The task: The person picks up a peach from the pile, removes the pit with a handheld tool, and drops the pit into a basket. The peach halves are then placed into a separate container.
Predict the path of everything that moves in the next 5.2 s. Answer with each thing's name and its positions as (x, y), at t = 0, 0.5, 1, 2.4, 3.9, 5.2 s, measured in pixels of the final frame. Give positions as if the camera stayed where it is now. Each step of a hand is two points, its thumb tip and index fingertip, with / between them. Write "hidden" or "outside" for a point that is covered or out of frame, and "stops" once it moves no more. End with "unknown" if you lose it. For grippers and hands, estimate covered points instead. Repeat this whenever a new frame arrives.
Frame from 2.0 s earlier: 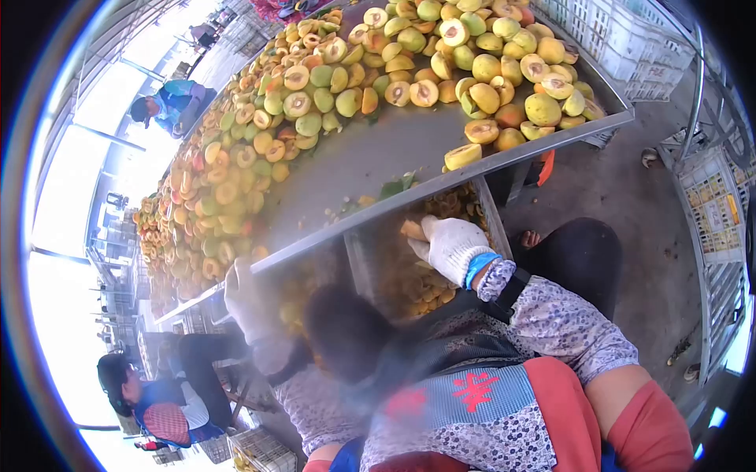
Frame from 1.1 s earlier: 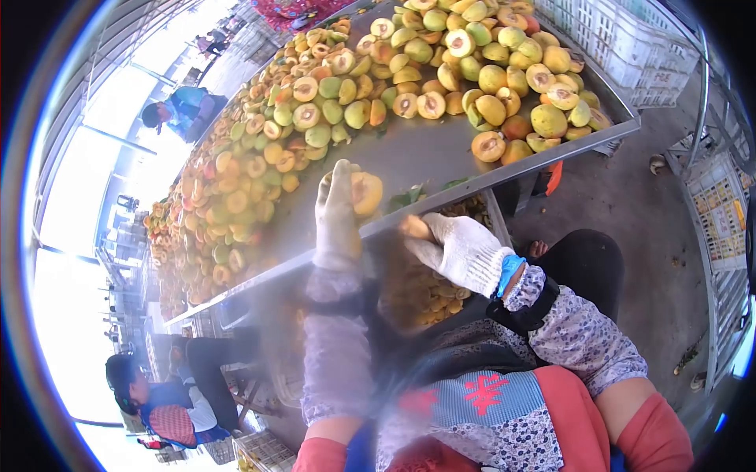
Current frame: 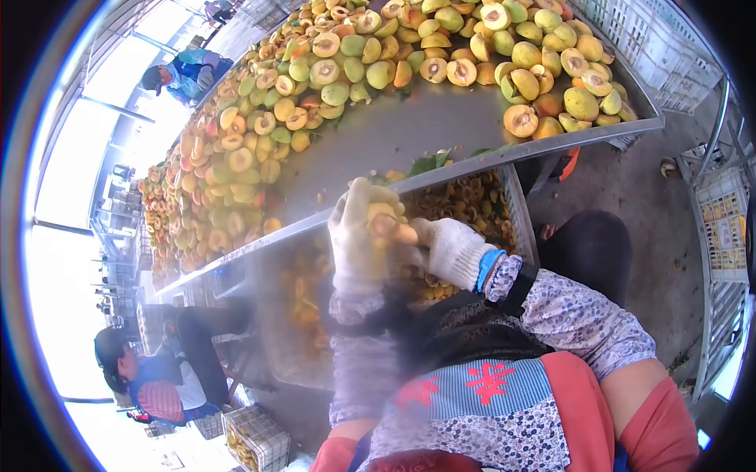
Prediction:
wooden-handled pitting tool: (403, 232) (398, 240) (395, 243) (415, 240) (390, 207) (381, 233)
yellow peach half: hidden hidden hidden (225, 197) (361, 199) (369, 217)
left hand: (383, 191)/(390, 201) (351, 194)/(379, 200) (369, 185)/(395, 212) (236, 184)/(221, 191) (318, 173)/(363, 171) (338, 181)/(363, 198)
right hand: (404, 246)/(417, 242) (389, 261)/(396, 277) (391, 252)/(407, 296) (413, 253)/(433, 244) (393, 219)/(410, 215) (385, 248)/(402, 289)

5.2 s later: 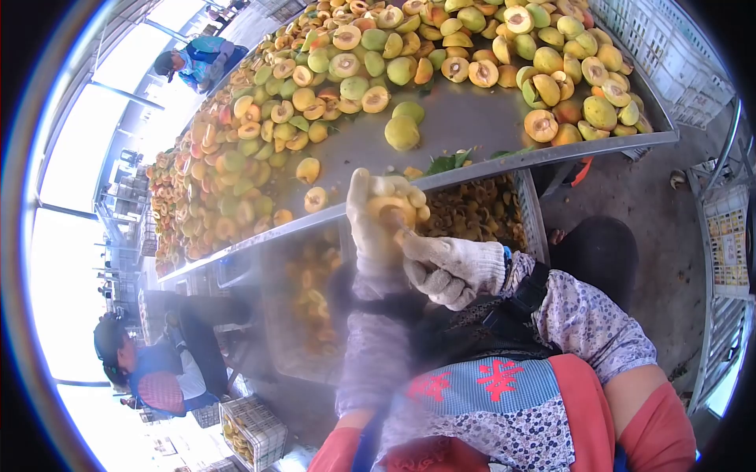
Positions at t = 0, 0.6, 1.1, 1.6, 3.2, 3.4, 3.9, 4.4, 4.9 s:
wooden-handled pitting tool: (402, 230) (429, 236) (416, 199) (427, 211) (442, 204) (457, 218) (452, 229) (443, 203) (443, 182)
yellow peach half: (315, 199) (318, 195) (389, 183) (425, 186) (511, 182) (472, 196) hidden hidden hidden
yellow-green peach half: (402, 132) (402, 132) (402, 132) (402, 132) (402, 132) (402, 132) (402, 132) (387, 122) (421, 160)
left hand: (360, 175)/(385, 194) (322, 189)/(301, 186) (367, 160)/(386, 163) (385, 164)/(420, 164) (490, 143)/(484, 141) (446, 152)/(459, 151) (292, 235)/(287, 224) (409, 122)/(396, 120) (393, 132)/(423, 131)
right hand: (405, 246)/(420, 288) (430, 250)/(445, 242) (412, 215)/(424, 208) (418, 224)/(421, 224) (440, 225)/(425, 243) (461, 221)/(456, 263) (455, 245)/(469, 239) (448, 213)/(460, 215) (444, 198)/(456, 198)

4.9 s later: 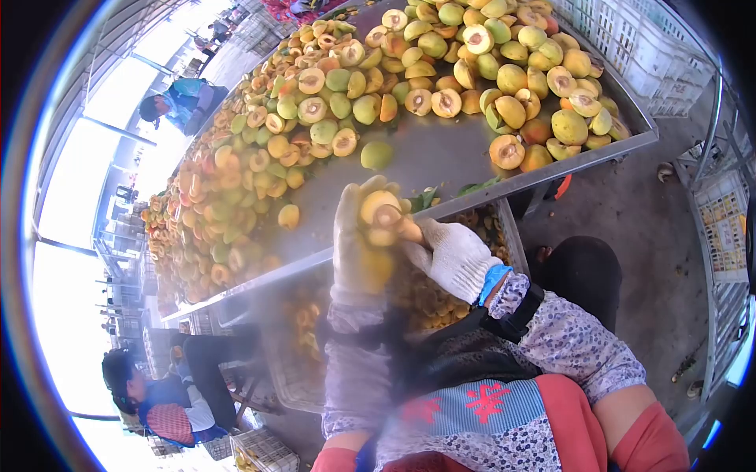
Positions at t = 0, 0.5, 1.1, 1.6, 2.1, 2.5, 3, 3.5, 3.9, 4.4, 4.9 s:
wooden-handled pitting tool: (406, 228) (403, 244) (411, 244) (431, 240) (399, 257) (405, 280) (385, 288) (411, 266) (416, 232) (418, 231) (405, 246)
yellow-green peach half: (380, 211) (389, 220) (395, 221) (427, 211) (461, 229) (391, 256) (357, 263) hidden hidden hidden hidden
green peach half: (377, 155) (377, 155) (377, 155) (377, 155) (377, 155) (377, 155) (377, 155) (377, 155) (376, 150) (391, 218) (380, 228)
left hand: (349, 189)/(380, 182) (371, 197)/(385, 193) (365, 193)/(392, 195) (430, 206)/(407, 161) (473, 209)/(466, 210) (354, 214)/(386, 228) (326, 227)/(340, 235) (269, 251)/(264, 244) (390, 142)/(382, 143) (369, 189)/(403, 196) (351, 205)/(384, 199)
right hand: (407, 244)/(422, 241) (392, 258)/(387, 266) (399, 256)/(402, 271) (436, 229)/(423, 264) (406, 312)/(396, 296) (398, 296)/(398, 301) (377, 310)/(385, 303) (410, 281)/(431, 273) (416, 248)/(432, 245) (415, 245)/(431, 241) (399, 260)/(407, 260)

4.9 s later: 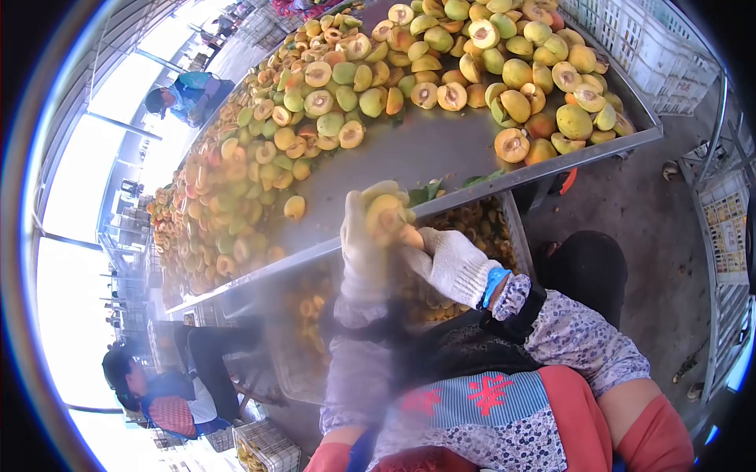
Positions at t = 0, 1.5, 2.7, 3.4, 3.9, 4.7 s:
wooden-handled pitting tool: (410, 236) (410, 275) (401, 238) (393, 247) (388, 256) (430, 278)
green peach half: (385, 218) (352, 235) hidden hidden hidden hidden
small orange peach half: (294, 208) (294, 208) (375, 230) (375, 231) (377, 241) (310, 275)
left hand: (357, 195)/(389, 190) (325, 211)/(346, 200) (350, 198)/(391, 205) (350, 203)/(378, 195) (353, 206)/(383, 215) (279, 252)/(296, 251)
right hand: (403, 250)/(412, 250) (401, 292)/(415, 295) (399, 254)/(419, 247) (389, 262)/(390, 292) (394, 263)/(408, 307) (434, 296)/(452, 286)

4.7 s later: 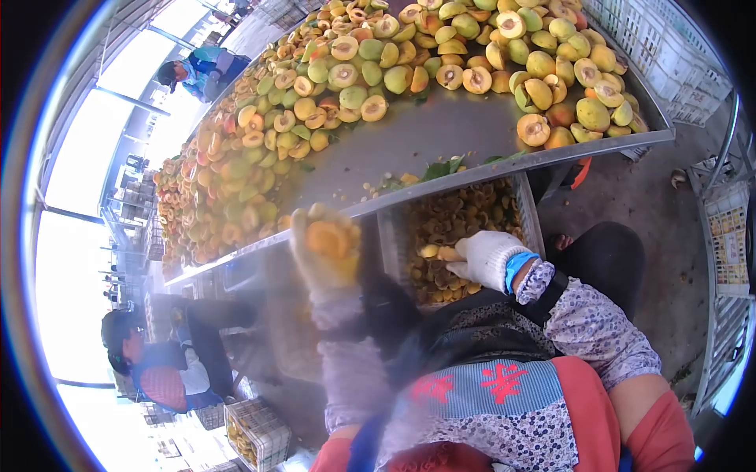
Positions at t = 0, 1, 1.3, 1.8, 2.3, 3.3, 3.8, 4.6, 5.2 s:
wooden-handled pitting tool: (446, 253) (546, 135) (564, 137) (591, 147) (527, 127) (504, 123) (511, 114) (538, 115) (484, 141)
green leaves: (442, 170) (495, 156) (490, 162) hidden hidden hidden hidden hidden hidden
left hand: (297, 212)/(315, 212) (491, 151)/(486, 158) (497, 182)/(488, 175) (600, 36)/(582, 31) (507, 68)/(503, 63) (444, 45)/(434, 45) (525, 31)/(519, 10) (446, 89)/(450, 68) (420, 146)/(404, 131)
right hand: (450, 270)/(467, 262) (534, 145)/(535, 134) (551, 149)/(547, 142) (570, 149)/(564, 143) (506, 137)/(502, 145) (485, 137)/(479, 136) (493, 116)/(487, 123) (522, 115)/(512, 132) (470, 153)/(470, 156)

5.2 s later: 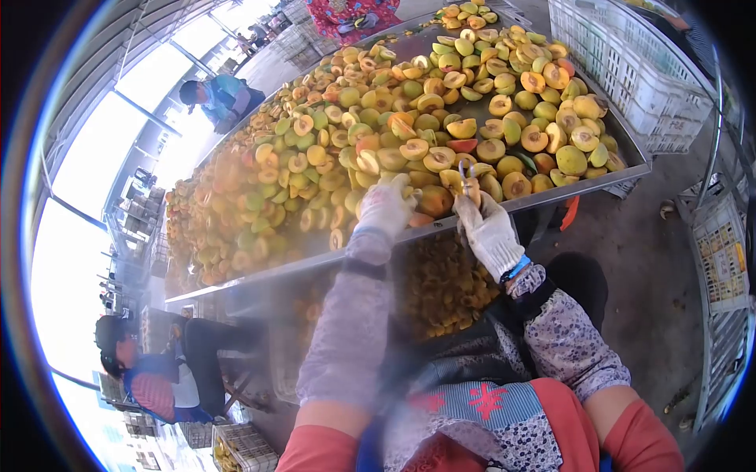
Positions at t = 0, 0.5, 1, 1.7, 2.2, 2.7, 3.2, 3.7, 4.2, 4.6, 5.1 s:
wooden-handled pitting tool: (469, 190) (412, 238) (404, 257) (399, 264) (399, 268) (401, 273) (433, 257) (411, 241) (407, 246) (400, 258) (396, 265)
yellow peach half: (405, 192) (389, 234) (380, 246) (385, 247) (395, 252) (394, 254) hidden hidden hidden hidden hidden
yellow-orange peach half: hidden hidden hidden hidden hidden hidden (336, 212) (372, 217) (384, 240) (380, 246) (382, 249)
left hand: (416, 194)/(403, 180) (359, 212)/(385, 206) (356, 218)/(378, 224) (366, 222)/(387, 224) (379, 221)/(401, 229) (372, 220)/(396, 225) (347, 204)/(329, 210) (368, 216)/(364, 195) (352, 220)/(380, 211) (349, 224)/(376, 221) (363, 227)/(384, 226)
right hand: (456, 201)/(457, 203) (412, 254)/(417, 234) (403, 266)/(417, 263) (390, 276)/(405, 295) (398, 279)/(412, 307) (399, 285)/(415, 315) (432, 271)/(446, 268) (407, 256)/(408, 240) (406, 260)/(418, 258) (396, 272)/(406, 274) (393, 278)/(401, 304)

